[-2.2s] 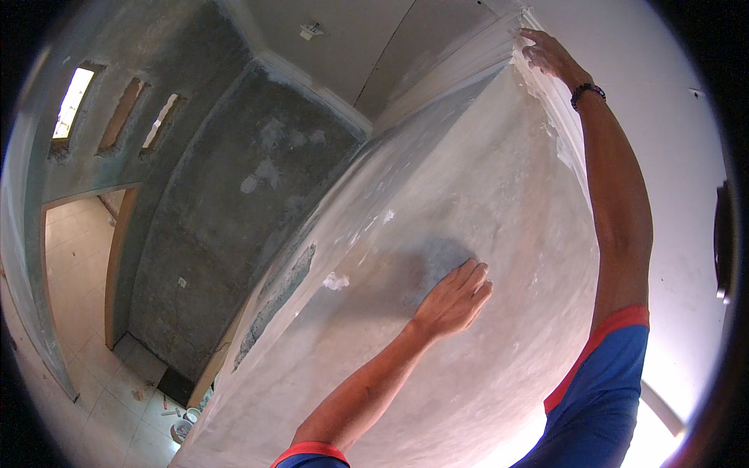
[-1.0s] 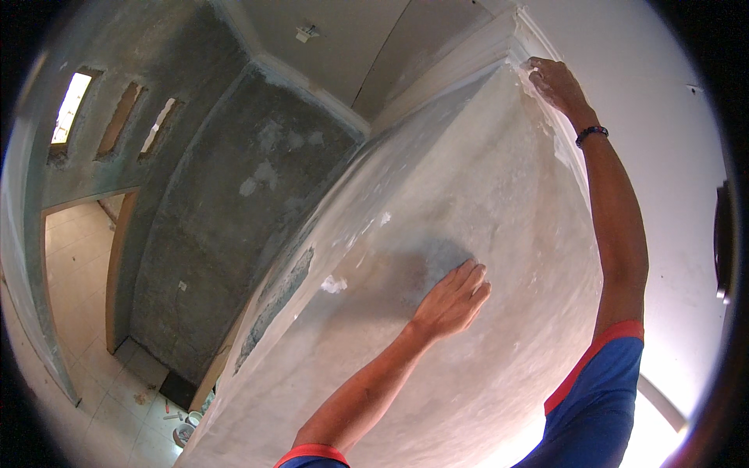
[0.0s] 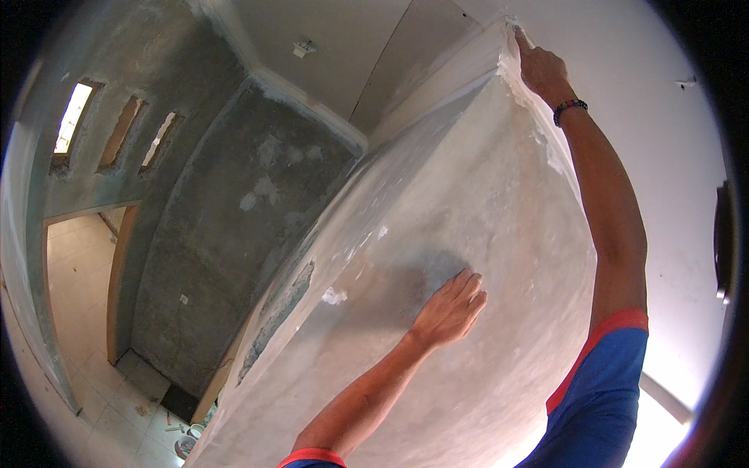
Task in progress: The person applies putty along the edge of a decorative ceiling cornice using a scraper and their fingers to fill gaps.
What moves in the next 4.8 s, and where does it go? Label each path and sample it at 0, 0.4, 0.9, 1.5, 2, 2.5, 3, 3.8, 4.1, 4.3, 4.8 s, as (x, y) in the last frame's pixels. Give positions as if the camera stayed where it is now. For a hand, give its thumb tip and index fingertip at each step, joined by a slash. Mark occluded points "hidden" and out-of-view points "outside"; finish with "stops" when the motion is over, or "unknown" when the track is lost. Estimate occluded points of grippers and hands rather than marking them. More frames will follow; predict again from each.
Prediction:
right hand: (530, 56)/(520, 32) (520, 49)/(516, 21) (518, 45)/(521, 25) (497, 39)/(497, 27) (512, 46)/(511, 21) (521, 58)/(510, 32) (527, 64)/(515, 33) (523, 56)/(505, 33) (526, 48)/(508, 23) (523, 50)/(505, 25) (519, 53)/(513, 25)

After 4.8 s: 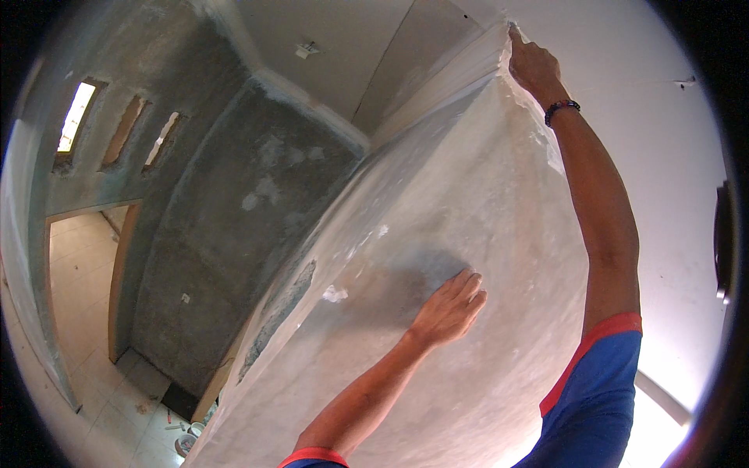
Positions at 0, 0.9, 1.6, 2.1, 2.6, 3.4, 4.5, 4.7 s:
small putty scraper: hidden (511, 44) hidden hidden (480, 59) hidden hidden hidden
right hand: (518, 53)/(512, 26) (510, 27)/(507, 28) (521, 53)/(518, 29) (504, 42)/(503, 17) (487, 32)/(455, 30) (517, 48)/(496, 20) (519, 58)/(509, 30) (518, 56)/(507, 28)

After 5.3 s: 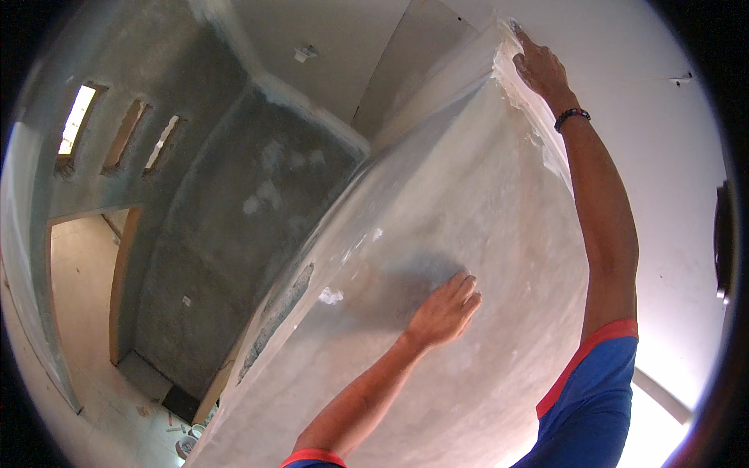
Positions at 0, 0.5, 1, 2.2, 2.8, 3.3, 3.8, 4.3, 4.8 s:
small putty scraper: hidden hidden hidden hidden hidden hidden hidden (516, 73) (544, 172)
right hand: (520, 56)/(514, 26) (516, 92)/(509, 62) (508, 89)/(495, 63) (510, 69)/(505, 38) (499, 64)/(489, 44) (519, 48)/(499, 27) (519, 51)/(514, 24) (512, 76)/(514, 53) (554, 164)/(542, 142)

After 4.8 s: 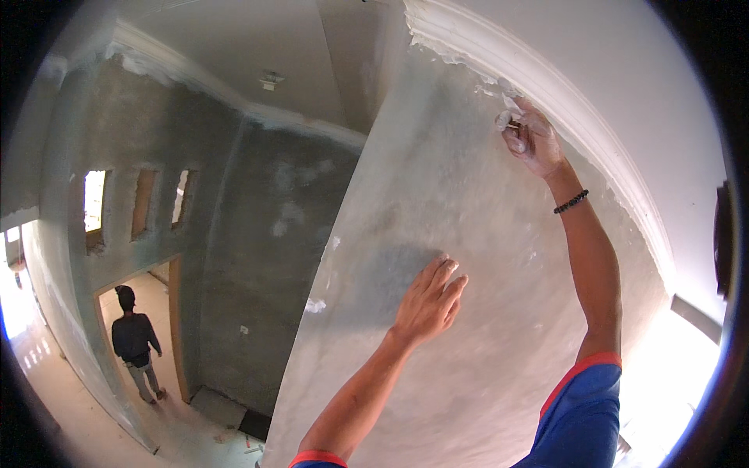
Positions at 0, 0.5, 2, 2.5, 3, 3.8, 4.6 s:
small putty scraper: (513, 124) (497, 124) (443, 46) (429, 48) hidden hidden hidden
left hand: (456, 292)/(463, 279) (452, 293)/(462, 277) (461, 292)/(467, 279) (459, 292)/(462, 278) (457, 293)/(463, 280) (444, 291)/(452, 279) (445, 294)/(448, 276)
right hand: (519, 113)/(502, 91) (491, 118)/(494, 89) (443, 55)/(437, 36) (449, 63)/(430, 40) (521, 111)/(502, 81) (601, 195)/(596, 166) (637, 214)/(627, 219)

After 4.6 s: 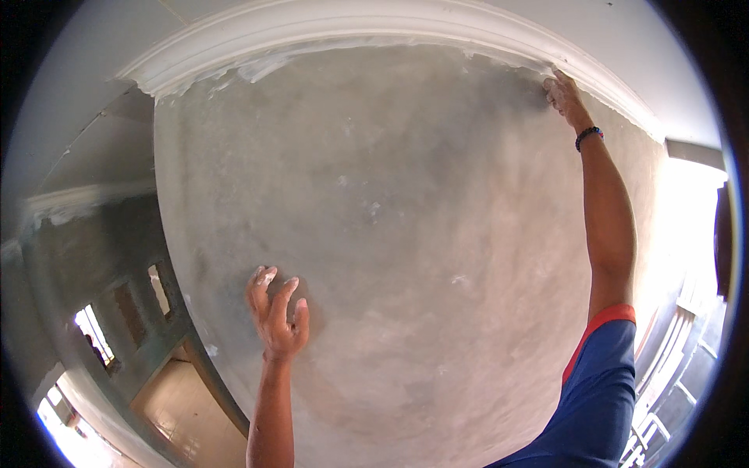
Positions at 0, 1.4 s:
left hand: (301, 300)/(295, 281) (323, 291)/(309, 272)
right hand: (552, 69)/(545, 81) (285, 85)/(289, 79)

